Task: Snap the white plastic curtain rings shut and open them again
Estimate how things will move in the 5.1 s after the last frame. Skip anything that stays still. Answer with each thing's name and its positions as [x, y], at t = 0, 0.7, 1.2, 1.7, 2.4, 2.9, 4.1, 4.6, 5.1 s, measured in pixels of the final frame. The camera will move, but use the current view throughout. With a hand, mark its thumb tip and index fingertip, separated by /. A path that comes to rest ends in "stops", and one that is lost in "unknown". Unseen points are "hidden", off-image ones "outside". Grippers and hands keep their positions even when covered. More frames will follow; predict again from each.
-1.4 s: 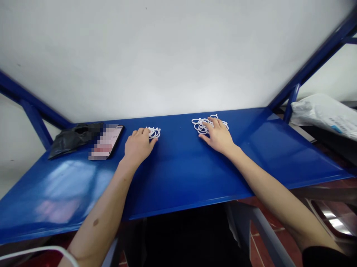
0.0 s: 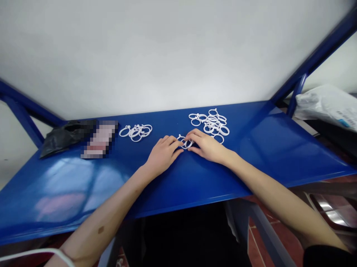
bunch of white curtain rings: [185, 142] [187, 143] [184, 141] [182, 143] [182, 143] [188, 145] [175, 136] [141, 125] [146, 118]
bunch of white curtain rings: hidden hidden hidden hidden hidden hidden hidden [207, 131] [191, 138]
left hand: [182, 150]/[183, 146] [180, 147]/[186, 149] [183, 149]/[183, 150] [179, 150]/[182, 142] [180, 150]/[180, 135] [180, 150]/[182, 132] [173, 142]/[177, 143] [136, 130]/[143, 125] [143, 132]/[142, 125]
right hand: [189, 148]/[183, 142] [195, 137]/[196, 137] [187, 147]/[189, 146] [184, 150]/[184, 150] [185, 149]/[185, 150] [190, 149]/[192, 150] [186, 146]/[180, 143] [207, 133]/[208, 131] [191, 145]/[193, 142]

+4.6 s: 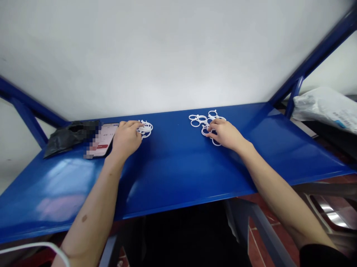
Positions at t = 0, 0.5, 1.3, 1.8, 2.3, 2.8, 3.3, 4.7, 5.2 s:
bunch of white curtain rings: [143, 125] [148, 119] [147, 123] hidden hidden hidden hidden hidden hidden
bunch of white curtain rings: [207, 131] [191, 139] [188, 143] [185, 145] [184, 150] [184, 149] [182, 148] [180, 145] [177, 145]
left hand: [138, 131]/[145, 126] [145, 132]/[144, 126] [152, 130]/[150, 126] [137, 129]/[139, 127] [137, 133]/[139, 129] [176, 146]/[178, 146] [181, 154]/[182, 154] [180, 151]/[179, 152] [177, 152]/[175, 147]
right hand: [207, 134]/[208, 132] [191, 146]/[193, 143] [189, 149]/[190, 147] [185, 150]/[187, 151] [188, 158]/[187, 152] [187, 154]/[188, 153] [195, 137]/[196, 136] [208, 141]/[207, 141] [182, 149]/[182, 149]

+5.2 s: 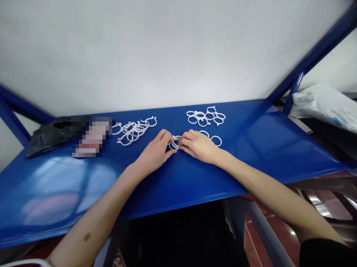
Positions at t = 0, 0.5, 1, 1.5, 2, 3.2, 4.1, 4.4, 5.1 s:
bunch of white curtain rings: [175, 142] [176, 142] [177, 141] [177, 141] [178, 138] [136, 120] hidden hidden hidden
bunch of white curtain rings: hidden hidden hidden hidden hidden [195, 142] [192, 139] [182, 142] [191, 139]
left hand: [174, 149]/[172, 144] [174, 147]/[177, 146] [174, 147]/[175, 143] [175, 147]/[177, 144] [176, 144]/[174, 147] [138, 120]/[136, 121] [160, 129]/[163, 124] [182, 149]/[181, 148] [193, 146]/[191, 147]
right hand: [179, 147]/[180, 146] [176, 150]/[178, 147] [181, 147]/[178, 147] [181, 147]/[181, 149] [181, 145]/[181, 147] [207, 120]/[205, 114] [193, 137]/[192, 137] [188, 144]/[183, 146] [209, 138]/[205, 138]

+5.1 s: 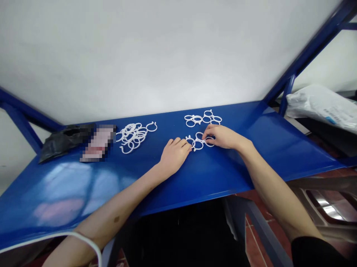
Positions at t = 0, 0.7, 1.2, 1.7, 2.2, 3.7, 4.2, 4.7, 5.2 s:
bunch of white curtain rings: [190, 142] [177, 142] [176, 138] [183, 144] [183, 143] [139, 127] [140, 127] hidden hidden
bunch of white curtain rings: hidden hidden hidden hidden hidden [200, 136] [200, 133] [205, 143] [200, 139]
left hand: [191, 149]/[190, 149] [175, 147]/[175, 148] [179, 143]/[179, 142] [187, 150]/[186, 150] [183, 151]/[183, 153] [143, 129]/[143, 128] [147, 130]/[146, 127] [148, 131]/[145, 130] [148, 134]/[148, 129]
right hand: [206, 141]/[202, 141] [196, 150]/[197, 152] [193, 150]/[192, 150] [194, 145]/[192, 141] [185, 149]/[186, 150] [206, 133]/[203, 131] [205, 134]/[202, 135] [210, 150]/[209, 150] [203, 144]/[201, 145]

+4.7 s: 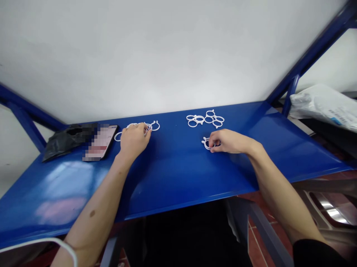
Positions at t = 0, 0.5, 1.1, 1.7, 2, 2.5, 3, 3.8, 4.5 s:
bunch of white curtain rings: [208, 143] [202, 139] [191, 122] [181, 142] [183, 143] [178, 141] [179, 140] [181, 142] [183, 138]
left hand: [150, 130]/[148, 130] [150, 133]/[151, 128] [157, 132]/[157, 130] [175, 141]/[174, 142] [174, 139]/[176, 138] [177, 142]/[182, 133] [180, 137]/[179, 134] [179, 149]/[179, 155] [180, 145]/[180, 149]
right hand: [212, 150]/[212, 150] [205, 144]/[204, 145] [191, 125]/[193, 126] [184, 148]/[186, 148] [184, 148]/[187, 148] [184, 146]/[183, 147] [182, 149]/[180, 149] [185, 150]/[187, 151] [186, 145]/[188, 149]

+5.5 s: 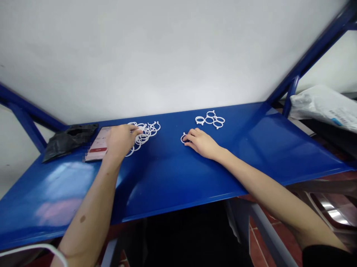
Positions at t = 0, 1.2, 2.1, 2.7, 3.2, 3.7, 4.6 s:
white plastic curtain ring: [185, 139] [190, 142] [176, 151] [175, 151] [176, 146] [176, 145] [179, 144]
stacked white curtain rings: [200, 120] [193, 133] [187, 142] [187, 140] [192, 138] [193, 139] [181, 146]
left hand: [142, 130]/[139, 130] [182, 148]/[185, 140] [172, 141]/[176, 141] [178, 157]/[177, 154] [177, 150]/[176, 152] [173, 150]/[172, 147] [175, 150]/[178, 144]
right hand: [185, 143]/[183, 141] [192, 136]/[192, 137] [193, 141]/[186, 146] [189, 144]/[188, 145] [196, 141]/[191, 141] [193, 144]/[194, 145] [183, 152]/[183, 151]

